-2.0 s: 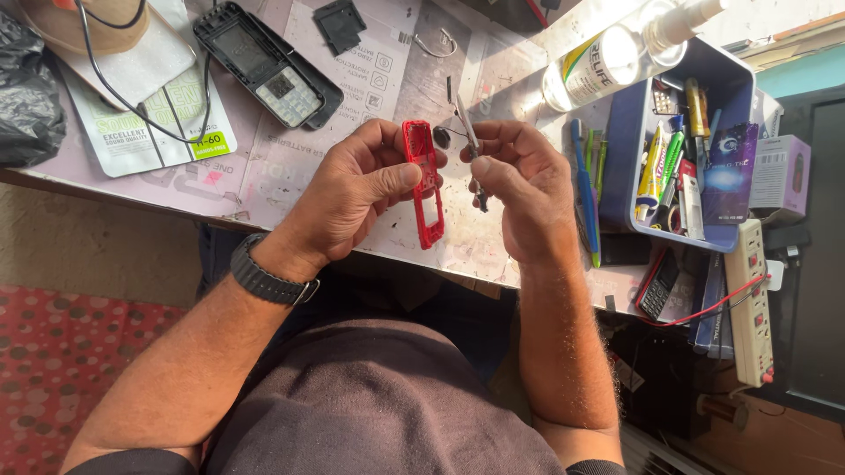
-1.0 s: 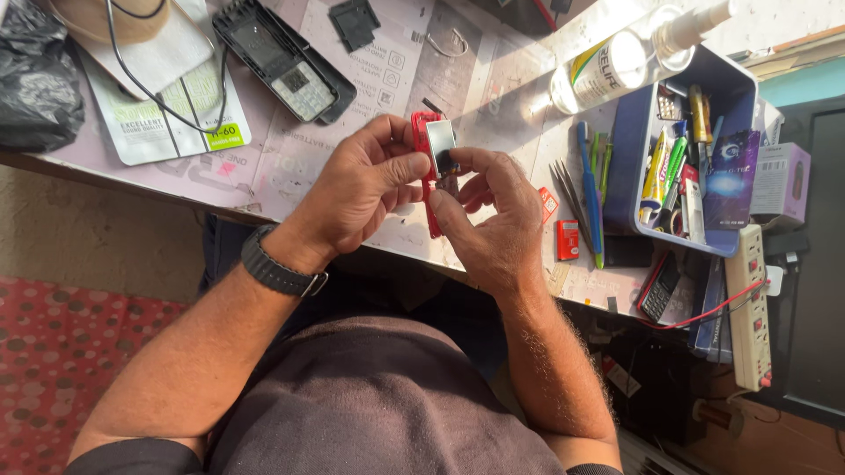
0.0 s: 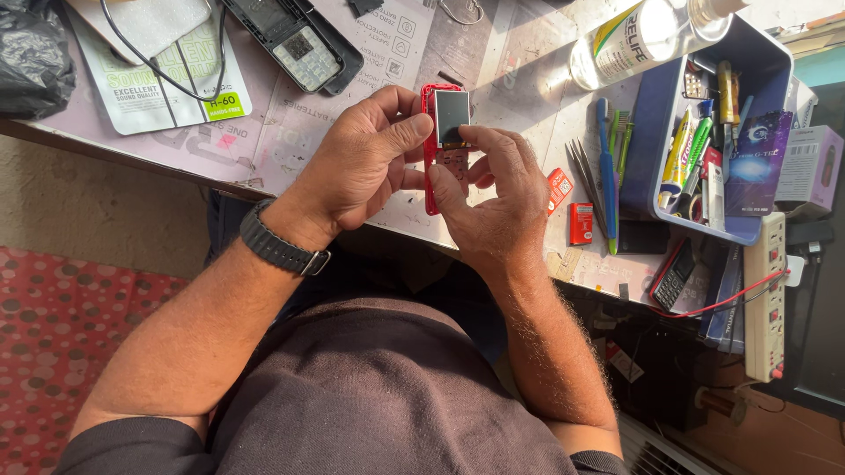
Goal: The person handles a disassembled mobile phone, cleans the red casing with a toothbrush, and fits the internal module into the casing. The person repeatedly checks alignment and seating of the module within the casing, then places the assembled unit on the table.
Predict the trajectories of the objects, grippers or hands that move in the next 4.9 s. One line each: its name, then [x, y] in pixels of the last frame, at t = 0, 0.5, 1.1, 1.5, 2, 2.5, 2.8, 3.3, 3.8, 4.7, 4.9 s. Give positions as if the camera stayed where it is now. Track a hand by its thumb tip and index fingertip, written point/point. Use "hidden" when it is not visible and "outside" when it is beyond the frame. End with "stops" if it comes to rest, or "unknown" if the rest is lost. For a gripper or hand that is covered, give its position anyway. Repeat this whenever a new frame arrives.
red phone casing: [434, 149] [441, 148] [466, 147] [465, 153] [468, 155] [470, 161] [474, 157] [469, 153] stops
phone circuit board with screen: [453, 145] [450, 150] [481, 148] [478, 154] [478, 155] [478, 163] [482, 160] [478, 155] stops
left hand: [421, 115]/[435, 114] [422, 114]/[434, 114] [458, 161]/[471, 146] [453, 166]/[473, 145] [451, 165]/[473, 147] [452, 168]/[472, 154] [462, 185]/[482, 144] [456, 185]/[473, 140] [456, 189]/[472, 143] [462, 187]/[467, 144] [460, 186]/[465, 148]
right hand: [432, 170]/[460, 128] [464, 170]/[477, 143] [488, 176]/[495, 152] [483, 186]/[484, 145] [477, 188]/[477, 129] [475, 197]/[473, 129] [476, 196]/[478, 127] [471, 199]/[471, 129] [471, 199]/[473, 130] [469, 201]/[468, 157] [469, 201]/[467, 159]

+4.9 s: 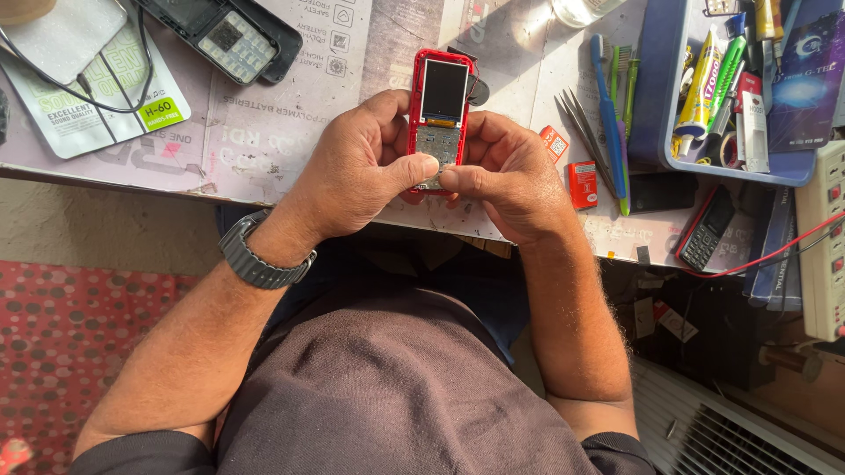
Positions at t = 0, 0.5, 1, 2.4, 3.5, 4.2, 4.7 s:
red phone casing: [437, 121] [417, 106] [420, 105] [423, 105] [392, 109] [394, 98] [365, 84]
phone circuit board with screen: [440, 124] [435, 106] [439, 112] [465, 100] [464, 109] stops
blue toothbrush: [609, 124] [609, 124] [609, 124] [609, 124] [595, 107] [618, 93] [503, 204]
left hand: [433, 162]/[437, 119] [423, 132]/[430, 126] [420, 119]/[437, 123] [406, 114]/[423, 123] [382, 113]/[391, 87] [364, 56]/[420, 66] [301, 30]/[406, 28]
right hand: [447, 177]/[444, 130] [432, 153]/[454, 92] [425, 147]/[450, 87] [465, 127]/[476, 68] [602, 121]/[601, 110] [592, 91]/[621, 86] [468, 193]/[486, 175]

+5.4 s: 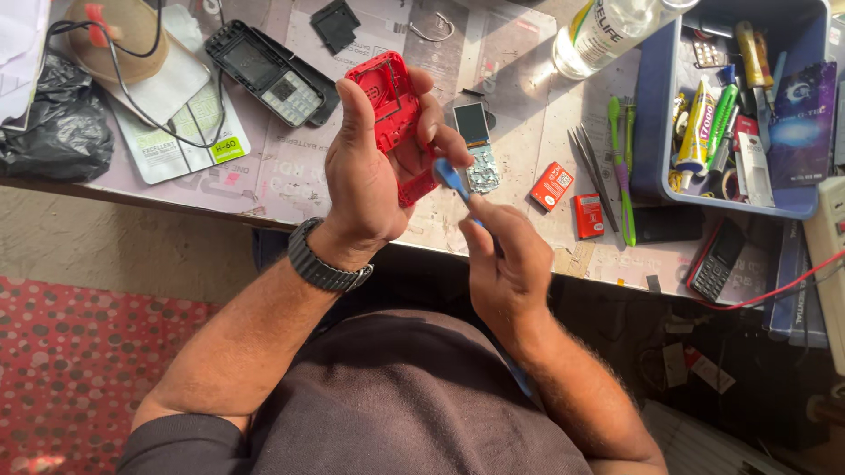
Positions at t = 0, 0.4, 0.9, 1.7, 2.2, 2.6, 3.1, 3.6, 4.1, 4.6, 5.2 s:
red phone casing: [395, 128] [396, 124] [394, 124] [426, 192] [425, 201] [430, 206] [434, 203] [414, 156] [384, 146] [381, 137] [420, 152]
blue toothbrush: [487, 232] [478, 234] [473, 248] [511, 236] [542, 225] [551, 225] [547, 222] [469, 259] [623, 183] [614, 181] [614, 181]
left hand: [331, 87]/[426, 90] [332, 83]/[424, 82] [325, 88]/[421, 84] [391, 110]/[469, 159] [401, 120]/[480, 172] [406, 126]/[483, 176] [406, 120]/[477, 174] [373, 99]/[444, 145] [353, 89]/[415, 112] [350, 85]/[406, 93] [403, 115]/[443, 125]
right hand: [455, 229]/[460, 213] [450, 229]/[454, 214] [464, 220]/[468, 204] [498, 232]/[485, 220] [523, 218]/[511, 200] [525, 217]/[520, 200] [516, 220]/[514, 203] [444, 262]/[443, 238] [612, 188]/[628, 167] [478, 175]/[505, 149] [489, 140]/[501, 121]

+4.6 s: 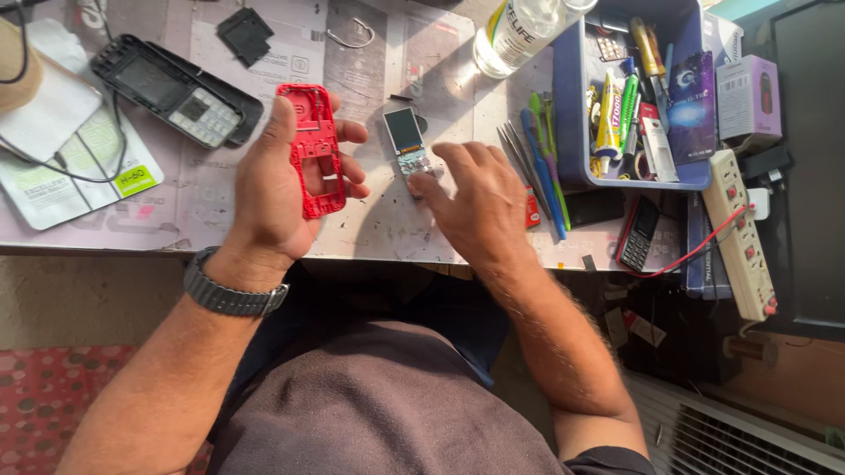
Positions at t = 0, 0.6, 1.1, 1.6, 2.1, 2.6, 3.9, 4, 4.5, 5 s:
red phone casing: [312, 150] [355, 162] [382, 157] [382, 159] [379, 158] [385, 159] [400, 163] [400, 160] [398, 153] [400, 153]
phone circuit board with screen: [411, 152] [424, 143] [427, 132] [392, 154] [388, 153] [391, 158] [406, 163] [406, 160] [406, 153] [407, 153]
left hand: [270, 99]/[333, 102] [333, 126]/[375, 132] [359, 127]/[388, 128] [361, 134]/[387, 123] [357, 133]/[382, 126] [347, 129]/[393, 116] [401, 199]/[388, 132] [400, 197]/[386, 130] [401, 192]/[381, 122] [403, 191]/[386, 126]
right hand: [416, 179]/[439, 150] [424, 143]/[433, 123] [434, 129]/[428, 116] [393, 164]/[404, 131] [381, 168]/[399, 133] [438, 177]/[443, 145] [428, 202]/[434, 152] [422, 214]/[430, 152] [406, 215]/[420, 151] [407, 212]/[417, 146]

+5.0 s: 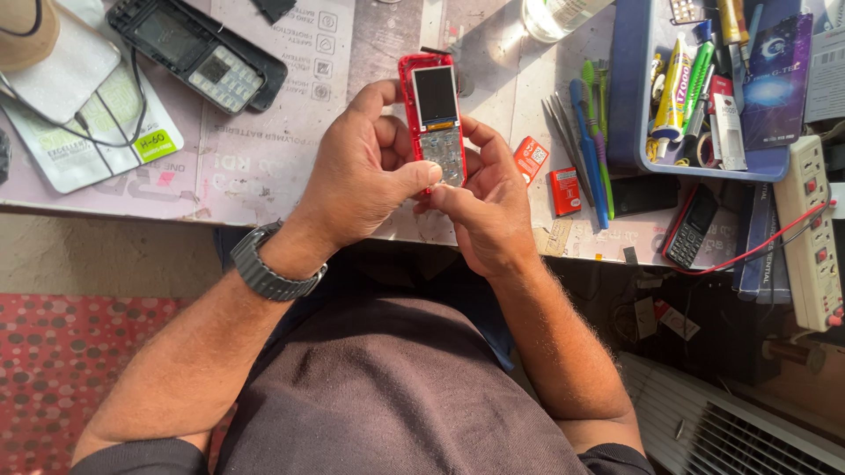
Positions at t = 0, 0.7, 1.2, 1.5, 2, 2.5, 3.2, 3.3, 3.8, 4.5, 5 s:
red phone casing: [432, 125] [431, 133] [429, 137] [432, 139] [442, 150] [445, 152] [440, 154] stops
phone circuit board with screen: [440, 127] [437, 132] [429, 142] [432, 147] [445, 144] [448, 144] [443, 147] [444, 146] [435, 160] [440, 160] [441, 164]
left hand: [433, 168]/[419, 94] [430, 172]/[424, 103] [428, 177]/[428, 130] [431, 175]/[432, 135] [440, 165]/[440, 145] [443, 159]/[443, 150] [439, 166]/[438, 152] [439, 173]/[438, 151] [436, 189]/[437, 162] [436, 176]/[438, 166] [436, 176]/[437, 174]
right hand: [435, 190]/[451, 118] [453, 196]/[453, 132] [447, 214]/[445, 155] [450, 194]/[442, 162] [484, 183]/[463, 173] [493, 178]/[468, 171] [482, 183]/[463, 174] [478, 190]/[463, 178] [448, 204]/[449, 188] [448, 186]/[447, 180] [447, 187]/[447, 183]

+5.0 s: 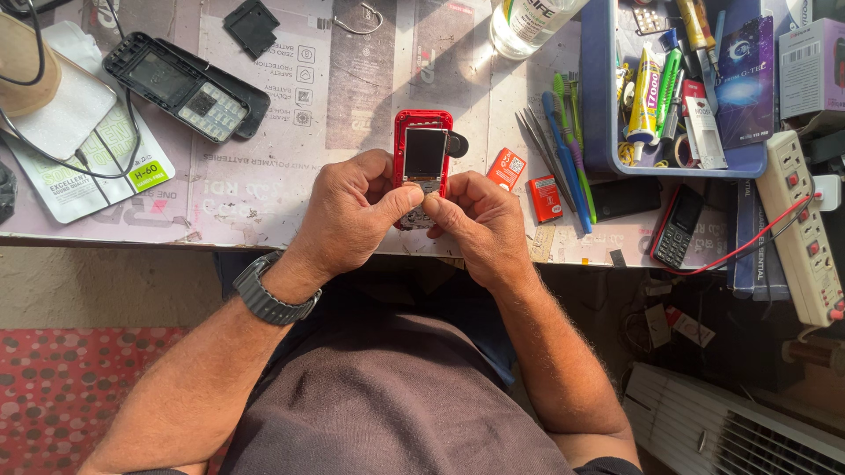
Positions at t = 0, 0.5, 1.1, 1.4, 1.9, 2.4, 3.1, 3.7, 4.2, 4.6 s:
red phone casing: [420, 168] [421, 166] [432, 155] [432, 155] [431, 160] [430, 164] [432, 174] [428, 172] [429, 166] [439, 155]
phone circuit board with screen: [422, 179] [423, 176] [435, 162] [435, 163] [433, 168] [431, 173] [433, 179] [429, 178] [431, 175] [442, 164]
right hand: [430, 201]/[431, 197] [432, 200]/[431, 195] [445, 188]/[439, 185] [444, 189]/[438, 186] [443, 193]/[439, 191] [438, 198]/[437, 195] [445, 190]/[436, 193] [438, 191]/[429, 190] [431, 202]/[427, 183] [433, 199]/[425, 175]

